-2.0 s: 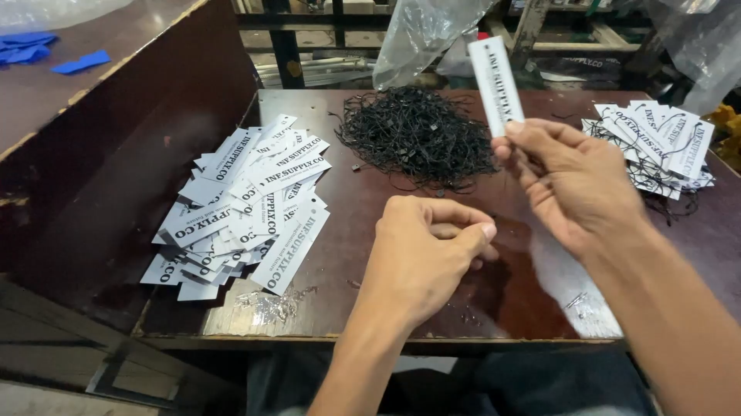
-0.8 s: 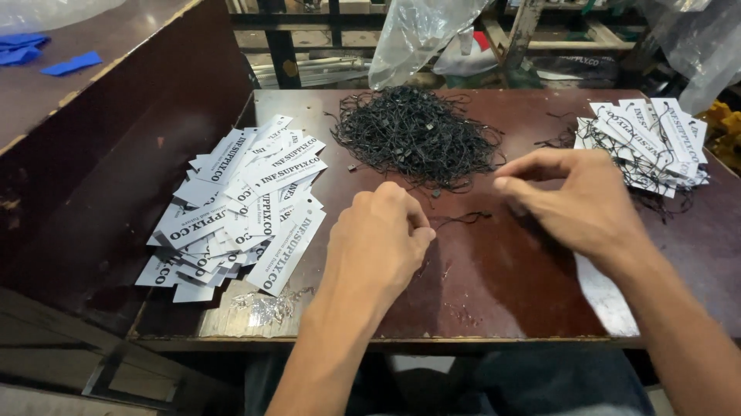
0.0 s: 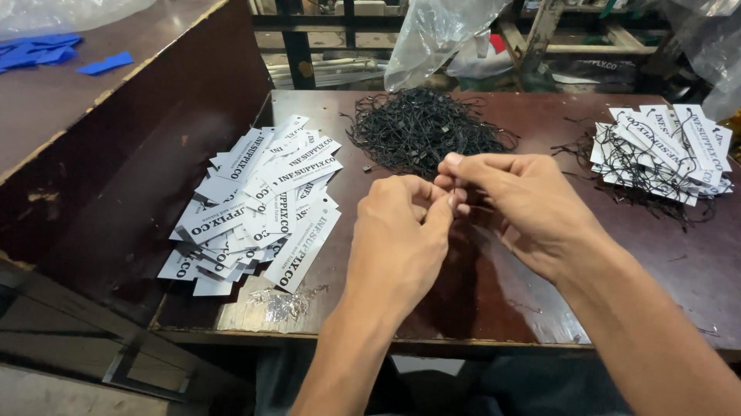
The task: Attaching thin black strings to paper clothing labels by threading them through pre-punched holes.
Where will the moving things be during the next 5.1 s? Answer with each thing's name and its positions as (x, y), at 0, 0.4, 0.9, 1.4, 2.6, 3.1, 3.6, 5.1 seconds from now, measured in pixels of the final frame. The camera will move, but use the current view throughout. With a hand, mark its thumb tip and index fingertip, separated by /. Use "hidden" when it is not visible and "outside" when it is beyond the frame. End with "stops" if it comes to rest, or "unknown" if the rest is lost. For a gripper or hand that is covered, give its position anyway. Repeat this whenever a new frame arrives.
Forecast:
white printed clothing label: (303, 173) (328, 166) (325, 154) (393, 177) (393, 176) (399, 155) (422, 159) (443, 156)
thin black string: (455, 194) (455, 191) (455, 178) (421, 194) (415, 216) (449, 229) (451, 219) (436, 178)
left hand: (452, 196)/(455, 217) (331, 176)/(327, 145) (326, 166)/(311, 142) (404, 166)/(335, 158) (405, 165)/(327, 173) (425, 189)/(398, 188) (425, 201)/(435, 198) (440, 179)/(446, 173)
right hand: (446, 159)/(436, 174) (456, 163)/(449, 170) (452, 181)/(446, 172) (426, 196)/(417, 207) (409, 206)/(403, 219) (431, 186)/(419, 197) (438, 170)/(424, 183) (458, 186)/(464, 181)

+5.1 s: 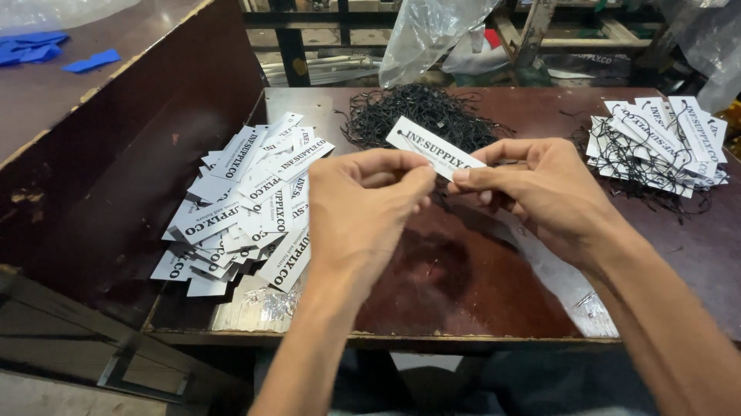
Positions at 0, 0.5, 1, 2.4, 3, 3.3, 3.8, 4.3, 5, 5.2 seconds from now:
white printed clothing label: (437, 150) (448, 114) (480, 101) (697, 125) stops
thin black string: (431, 173) (463, 157) (488, 136) hidden hidden hidden hidden hidden hidden hidden
thin black string: hidden hidden hidden hidden hidden (454, 143) (457, 140) (438, 160) (381, 114) (368, 94)
left hand: (434, 174)/(441, 168) (477, 215)/(488, 213) (529, 246)/(538, 252) (413, 198)/(424, 199) (410, 199)/(417, 192) (413, 202)/(422, 193) (434, 162)/(440, 162) (438, 150)/(433, 150) (372, 101)/(372, 96) (348, 65)/(353, 63)
right hand: (453, 181)/(459, 176) (462, 148)/(458, 145) (493, 136)/(490, 133) (587, 131)/(588, 132) (448, 155)/(441, 146) (464, 150)/(451, 142) (471, 138)/(461, 128) (440, 173)/(433, 168) (483, 143)/(480, 136) (493, 141)/(488, 138)

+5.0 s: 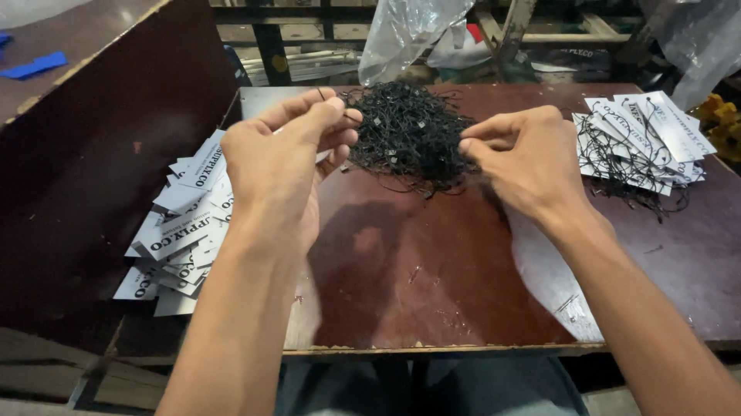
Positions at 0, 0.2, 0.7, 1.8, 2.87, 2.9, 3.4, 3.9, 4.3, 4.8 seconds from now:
white printed clothing label: hidden hidden hidden hidden hidden hidden hidden (274, 163) (297, 141) (368, 186)
thin black string: (353, 119) (337, 98) (310, 122) (390, 169) (422, 201) (421, 201) (415, 200) (416, 197) (413, 197) (395, 198)
left hand: (343, 106)/(342, 100) (314, 68)/(319, 66) (271, 65)/(274, 71) (366, 160)/(384, 162) (335, 173)/(331, 160) (315, 169)/(314, 157) (249, 176)/(261, 157) (262, 178)/(258, 160) (258, 143)/(276, 140) (352, 198)/(352, 177)
right hand: (463, 145)/(459, 138) (472, 142)/(468, 139) (451, 166)/(425, 150) (404, 155)/(397, 163) (410, 166)/(412, 175) (409, 170)/(411, 176) (414, 191)/(414, 184) (416, 190)/(413, 199) (409, 181)/(407, 191) (392, 186)/(392, 200)

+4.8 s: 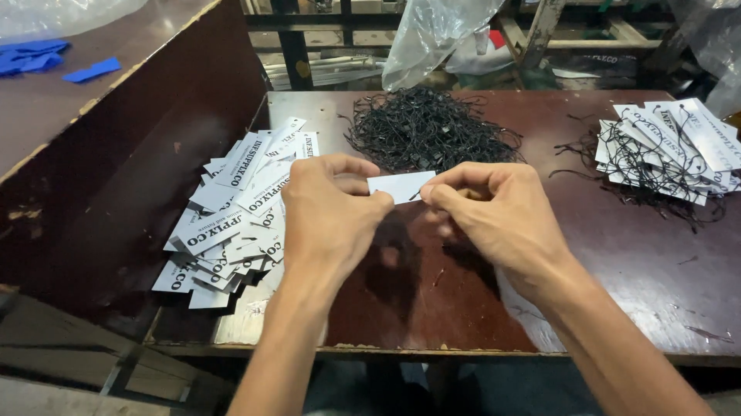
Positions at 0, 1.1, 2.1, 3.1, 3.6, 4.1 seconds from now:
white printed clothing label: (396, 188) (418, 179) (426, 173) (419, 149) (456, 116) (478, 91)
thin black string: (423, 201) (429, 211) (441, 205) (416, 165) (447, 143) (473, 144)
left hand: (381, 200)/(381, 180) (410, 185)/(415, 178) (418, 185)/(423, 198) (378, 155)/(382, 154) (418, 196)/(435, 198) (471, 248)/(485, 252)
right hand: (420, 189)/(420, 203) (420, 174)/(418, 184) (431, 169)/(427, 172) (428, 186)/(426, 189) (457, 146)/(457, 153) (477, 130)/(475, 127)

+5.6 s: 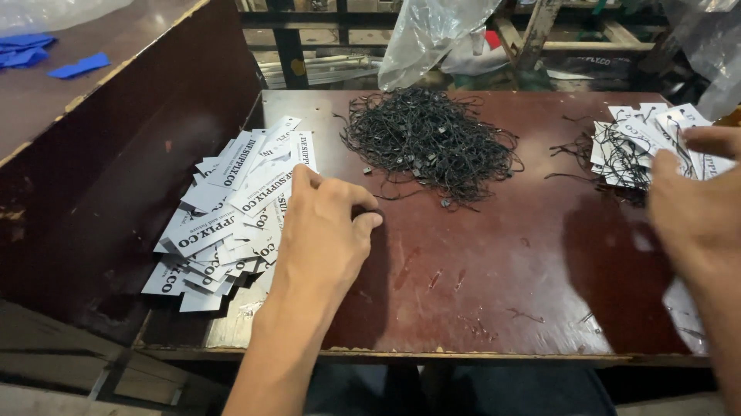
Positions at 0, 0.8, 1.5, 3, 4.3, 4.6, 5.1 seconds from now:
white printed clothing label: (265, 188) (265, 188) (265, 188) hidden (300, 173) (325, 154) (379, 164)
thin black string: hidden (416, 177) (418, 132) (406, 167) (393, 180) (392, 178) (399, 179)
left hand: (372, 212)/(377, 205) (415, 193)/(425, 198) (387, 199)/(393, 199) (290, 169)/(281, 130) (293, 173)/(280, 136) (325, 169)/(313, 129) (390, 178)/(374, 143)

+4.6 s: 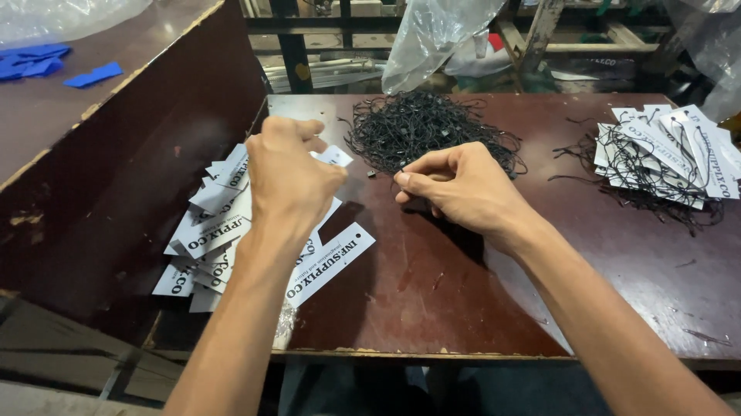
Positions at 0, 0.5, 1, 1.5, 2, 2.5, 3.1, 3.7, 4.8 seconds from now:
white printed clothing label: (329, 161) (382, 171) (395, 173) (392, 205) (388, 208) (382, 208) (410, 196) (400, 172) (461, 138)
thin black string: (395, 183) (402, 184) (411, 179) (415, 180) (411, 175) (404, 169) (390, 164) (366, 149) (404, 127)
left hand: (329, 174)/(317, 135) (393, 182)/(377, 149) (398, 183)/(391, 157) (409, 185)/(398, 159) (393, 173)/(401, 163) (391, 175)/(396, 174) (386, 156)/(379, 146) (367, 152)/(365, 139) (353, 161)/(353, 156)
right hand: (404, 182)/(393, 178) (402, 182)/(394, 179) (405, 178)/(400, 178) (405, 175)/(398, 175) (406, 184)/(390, 181) (401, 187)/(390, 174) (406, 181)/(400, 162) (413, 195)/(411, 189) (479, 158)/(480, 157)

